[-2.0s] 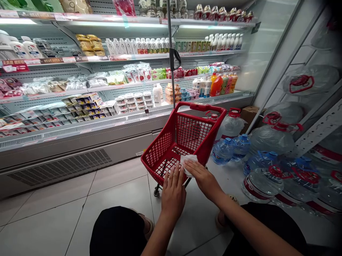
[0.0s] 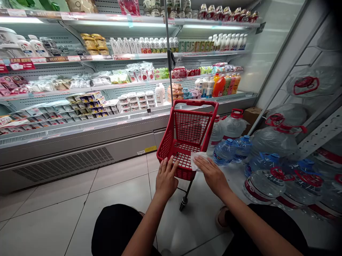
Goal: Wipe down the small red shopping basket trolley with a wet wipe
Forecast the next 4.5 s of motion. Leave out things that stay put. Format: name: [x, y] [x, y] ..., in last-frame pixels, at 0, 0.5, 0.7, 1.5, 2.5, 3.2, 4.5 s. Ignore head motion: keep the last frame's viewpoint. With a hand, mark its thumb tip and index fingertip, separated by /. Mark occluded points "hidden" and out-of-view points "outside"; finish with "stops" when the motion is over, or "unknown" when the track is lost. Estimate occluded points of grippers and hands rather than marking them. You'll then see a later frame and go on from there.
small red shopping trolley: [186, 143] [189, 146] [189, 145] [190, 146] [189, 143] [192, 144] [192, 147]
white wet wipe: [198, 161] [205, 173] [192, 170] [204, 172] [195, 172] [204, 176] [237, 156]
left hand: [171, 178]/[178, 160] [175, 182]/[182, 163] [177, 180]/[183, 162] [180, 186]/[191, 168] [184, 185]/[189, 166] [191, 184]/[196, 167] [192, 183]/[195, 168]
right hand: [206, 170]/[193, 159] [213, 184]/[201, 171] [200, 180]/[188, 168] [212, 185]/[199, 173] [201, 185]/[189, 172] [211, 192]/[198, 177] [243, 159]/[241, 160]

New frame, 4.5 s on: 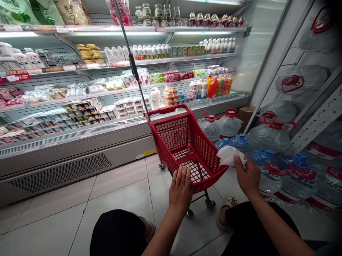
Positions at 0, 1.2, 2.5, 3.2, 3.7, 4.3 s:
small red shopping trolley: [187, 149] [188, 149] [183, 150] [175, 152] [175, 151] [178, 151]
white wet wipe: [230, 155] [221, 170] [219, 165] [212, 176] [216, 174] [198, 167]
left hand: [189, 184]/[190, 169] [187, 184]/[190, 168] [190, 188]/[194, 173] [181, 179]/[188, 160] [174, 175]/[181, 156] [178, 174]/[183, 156]
right hand: [235, 158]/[234, 158] [230, 180]/[220, 166] [234, 177]/[222, 159] [219, 186]/[210, 169] [224, 184]/[215, 166] [206, 177]/[197, 160]

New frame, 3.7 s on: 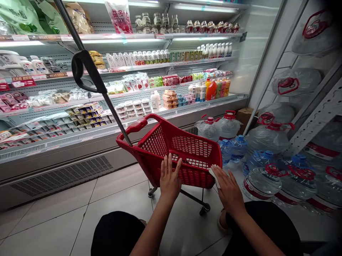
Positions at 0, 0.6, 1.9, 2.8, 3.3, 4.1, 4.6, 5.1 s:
small red shopping trolley: [174, 153] [177, 153] [187, 153] [186, 153] [187, 154] [185, 152] stops
white wet wipe: [214, 175] [196, 168] hidden [196, 164] [198, 166] [183, 168] [195, 167] [209, 169]
left hand: [174, 177]/[180, 158] [177, 175]/[182, 157] [170, 164]/[171, 147] [171, 166]/[170, 152] [169, 170]/[172, 153] [177, 169]/[179, 155] [176, 171]/[180, 155] [181, 173]/[185, 156]
right hand: [222, 184]/[213, 167] [204, 177]/[195, 161] [159, 169]/[154, 156] [200, 171]/[193, 157] [205, 174]/[196, 159] [189, 171]/[180, 158] [202, 173]/[193, 159] [214, 175]/[206, 160]

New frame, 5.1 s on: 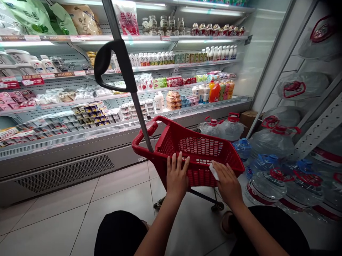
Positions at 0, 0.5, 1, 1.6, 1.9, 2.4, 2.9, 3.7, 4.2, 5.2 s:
small red shopping trolley: [189, 153] [188, 153] [186, 153] [182, 152] [182, 152] [180, 152] [178, 153] [173, 153] stops
white wet wipe: [214, 171] [220, 174] [223, 177] [228, 179] [207, 172] [207, 180] [209, 189] [206, 181] [193, 193] [202, 179]
left hand: [186, 174]/[189, 157] [183, 175]/[188, 157] [185, 176]/[189, 158] [189, 178]/[195, 160] [193, 179]/[197, 160] [192, 180]/[195, 161] [193, 176]/[184, 162] [192, 185]/[193, 169] [184, 182]/[184, 166] [184, 187]/[185, 171]
right hand: [219, 177]/[212, 162] [226, 180]/[217, 165] [231, 184]/[221, 168] [234, 186]/[226, 169] [213, 178]/[205, 163] [216, 188]/[206, 171] [214, 197]/[205, 180] [214, 189]/[199, 177] [201, 204]/[187, 185] [213, 191]/[199, 176]

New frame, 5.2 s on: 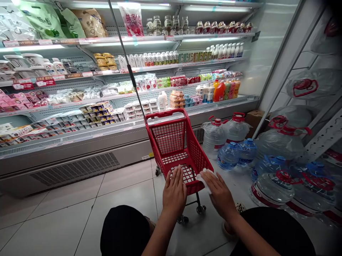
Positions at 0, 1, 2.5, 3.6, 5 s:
small red shopping trolley: [176, 151] [176, 157] [186, 156] stops
white wet wipe: [204, 177] [181, 198] [185, 175] [211, 154] [233, 137]
left hand: [186, 185]/[187, 169] [172, 192]/[173, 176] [188, 190]/[177, 171] [195, 177]/[188, 162] [211, 175]/[207, 157]
right hand: [215, 190]/[201, 174] [193, 201]/[180, 198] [195, 179]/[184, 169] [224, 163]/[210, 151] [246, 145]/[231, 133]

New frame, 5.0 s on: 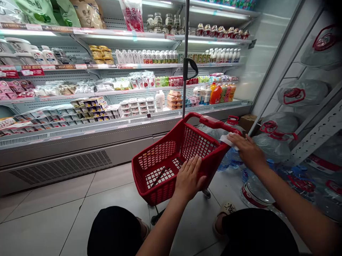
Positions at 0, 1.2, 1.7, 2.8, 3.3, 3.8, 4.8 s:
small red shopping trolley: [180, 158] [179, 158] [177, 156] [179, 153] stops
white wet wipe: [228, 139] [217, 143] [200, 149] [202, 147] [187, 167] [183, 175] [194, 173]
left hand: [205, 177]/[202, 159] [208, 178]/[202, 160] [191, 179]/[187, 164] [184, 191]/[185, 173] [175, 192]/[182, 179] [172, 187]/[180, 173] [171, 184]/[175, 170]
right hand: [240, 148]/[226, 136] [227, 154]/[215, 141] [207, 157]/[197, 147] [208, 153]/[200, 142] [199, 173]/[185, 164] [192, 182]/[178, 171] [207, 187]/[193, 170]

